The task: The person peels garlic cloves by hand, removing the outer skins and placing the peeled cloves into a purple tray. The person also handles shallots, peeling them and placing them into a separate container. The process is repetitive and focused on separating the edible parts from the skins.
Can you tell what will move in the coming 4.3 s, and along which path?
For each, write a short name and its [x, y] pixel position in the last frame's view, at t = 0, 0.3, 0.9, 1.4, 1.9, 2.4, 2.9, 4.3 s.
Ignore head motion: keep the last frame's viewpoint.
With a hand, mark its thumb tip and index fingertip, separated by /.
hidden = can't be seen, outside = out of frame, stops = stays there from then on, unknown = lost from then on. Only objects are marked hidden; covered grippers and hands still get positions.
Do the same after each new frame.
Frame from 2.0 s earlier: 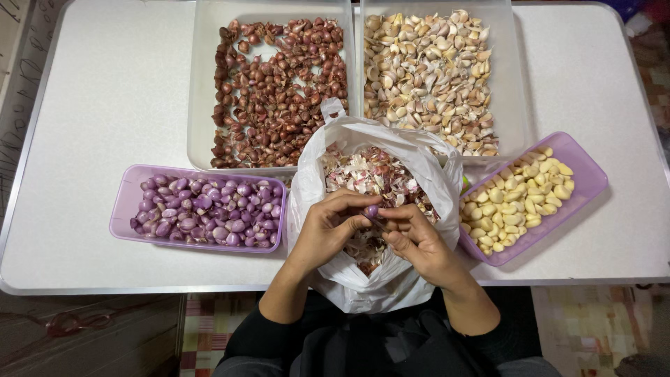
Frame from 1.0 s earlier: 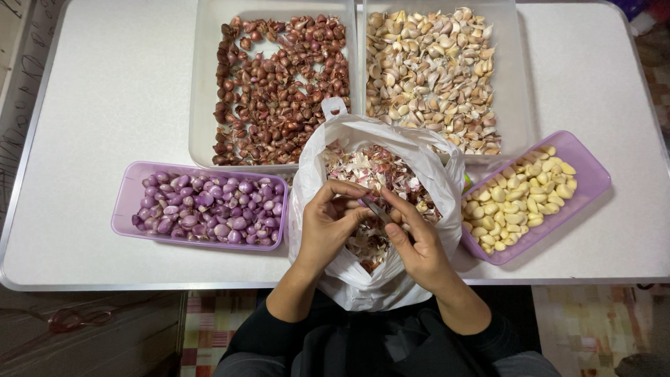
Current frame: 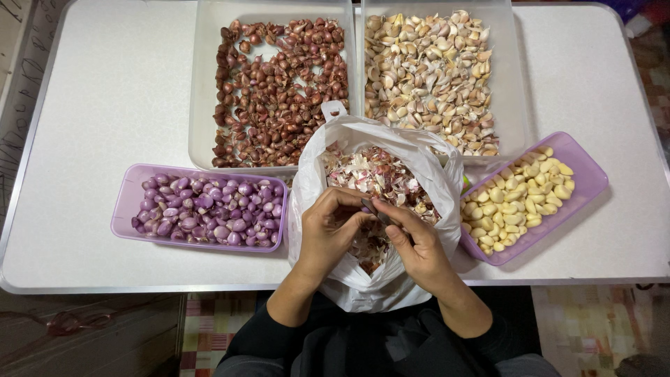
small purple shallot: [365, 208] [365, 209] [367, 208] [365, 203] [319, 190] [293, 174] [292, 174] [282, 171]
small paring knife: [383, 217] [379, 214] [384, 220] [396, 209] [443, 205] [474, 167] stops
left hand: [370, 212]/[363, 204] [369, 214]/[362, 206] [370, 216]/[368, 197] [365, 214]/[366, 195] [321, 203]/[312, 185] [294, 181]/[288, 167] [294, 180]/[287, 166] [284, 180]/[275, 165]
right hand: [386, 231]/[378, 205] [384, 228]/[377, 203] [390, 234]/[380, 207] [400, 225]/[392, 199] [441, 218]/[439, 190] [471, 173]/[479, 151] stops

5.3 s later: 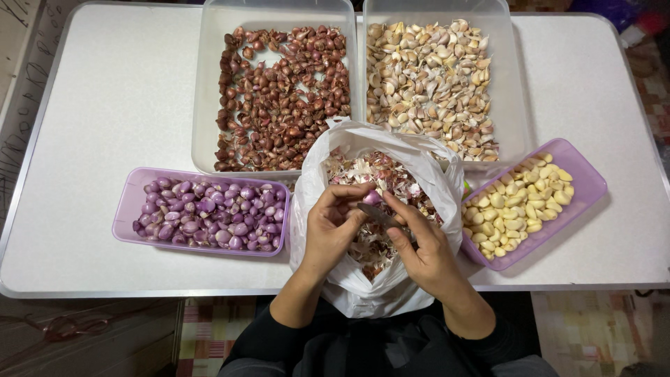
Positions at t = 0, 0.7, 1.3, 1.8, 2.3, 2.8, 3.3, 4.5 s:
small purple shallot: [372, 198] [370, 203] [369, 205] [375, 212] [368, 203] [367, 195] [369, 203] [369, 205]
small paring knife: [388, 220] [389, 211] [385, 219] [395, 210] [405, 207] [391, 217] stops
left hand: [366, 210]/[363, 191] [368, 210]/[374, 194] [366, 214]/[372, 195] [372, 220]/[376, 201] [361, 210]/[366, 191] [360, 205]/[361, 186] [364, 216]/[365, 197] [368, 214]/[367, 196]
right hand: [387, 231]/[388, 195] [393, 224]/[387, 199] [386, 232]/[378, 207] [400, 223]/[395, 198] [407, 217]/[407, 193] [393, 229]/[390, 200] [385, 234]/[380, 204] [393, 231]/[387, 199]

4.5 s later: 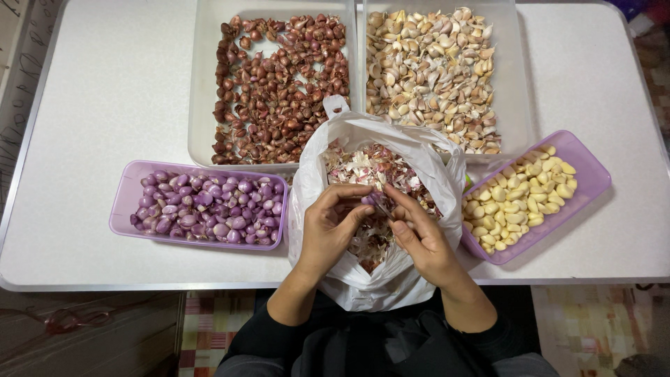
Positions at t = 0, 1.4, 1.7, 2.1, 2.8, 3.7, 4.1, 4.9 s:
right hand: [394, 225]/[388, 193] [391, 230]/[383, 201] [395, 228]/[385, 201] [390, 232]/[382, 203] [393, 225]/[386, 199] [400, 221]/[392, 193] [393, 227]/[384, 199] [393, 231]/[380, 204]

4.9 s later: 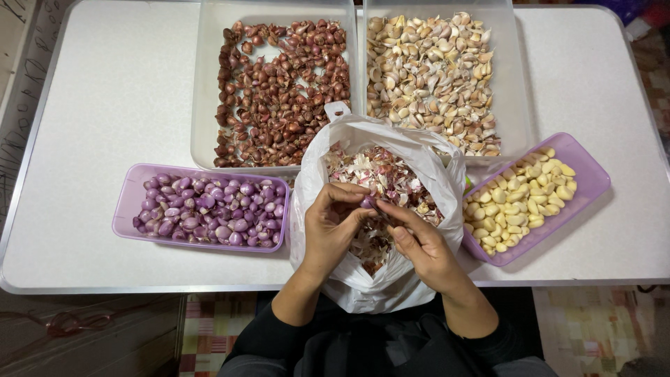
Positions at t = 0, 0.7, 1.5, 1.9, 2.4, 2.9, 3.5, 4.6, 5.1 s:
small paring knife: [387, 218] [394, 211] [385, 213] [383, 212] [394, 193] [387, 216] [405, 200] [393, 200] [390, 214]
left hand: [370, 208]/[359, 199] [369, 213]/[362, 198] [365, 202]/[367, 176] [368, 207]/[362, 186] [369, 208]/[370, 185] [365, 205]/[364, 184] [366, 207]/[369, 186] stops
right hand: [394, 232]/[381, 206] [403, 224]/[391, 200] [389, 223]/[384, 189] [387, 222]/[379, 197] [400, 202]/[392, 177] [389, 223]/[384, 191] [403, 207]/[395, 180] [402, 212]/[391, 187] [396, 225]/[385, 199]

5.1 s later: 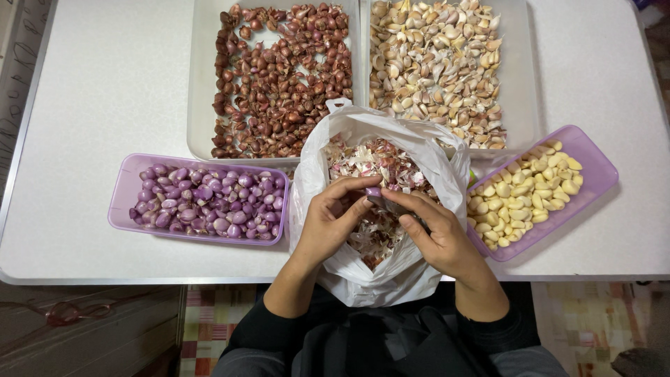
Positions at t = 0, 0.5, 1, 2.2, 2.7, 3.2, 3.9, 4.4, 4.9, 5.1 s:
small purple shallot: [373, 192] [373, 192] [373, 192] [321, 185] [252, 171] hidden hidden hidden hidden hidden
small paring knife: [394, 208] [393, 211] [403, 200] [435, 207] [516, 191] [453, 128] [455, 130] [454, 127] [451, 136] [450, 133]
left hand: [370, 201]/[376, 179] [370, 202]/[377, 180] [369, 201]/[374, 175] [314, 194]/[312, 176] [249, 180]/[241, 172] [252, 187]/[251, 178] [248, 188]/[247, 183] [257, 185]/[252, 171] [317, 115]/[319, 98] [317, 117]/[320, 101]
right hand: [400, 219]/[389, 193] [399, 220]/[387, 192] [407, 211]/[397, 184] [443, 224]/[440, 205] [515, 203]/[520, 183] [451, 132]/[450, 112] [448, 133]/[452, 109] [447, 133]/[452, 118] [445, 139]/[455, 132] [441, 140]/[453, 131]

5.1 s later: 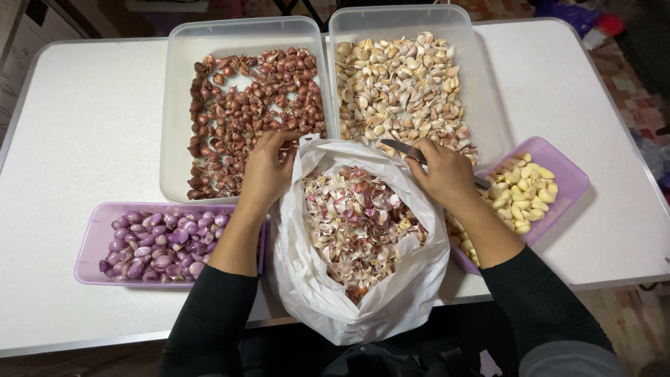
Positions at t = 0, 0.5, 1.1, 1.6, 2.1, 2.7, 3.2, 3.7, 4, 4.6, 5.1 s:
small paring knife: [416, 154] [440, 104] [423, 111] [409, 124] [425, 105] [386, 150] [368, 153] [354, 154] stops
garlic clove: hidden hidden hidden hidden hidden [356, 142] [341, 129] [337, 140] stops
left hand: [294, 150]/[295, 136] [299, 154]/[298, 140] [300, 155]/[299, 143] [298, 145]/[299, 132] [329, 129]/[335, 115] [354, 154]/[346, 139] [335, 140]/[336, 123] [336, 149]/[336, 131] [337, 149]/[334, 137] stops
right hand: [408, 161]/[418, 152] [440, 113]/[440, 108] [422, 119]/[416, 107] [415, 137]/[412, 130] [413, 103]/[412, 97] [359, 148]/[364, 136] [371, 157]/[361, 133] [359, 163]/[345, 141] stops

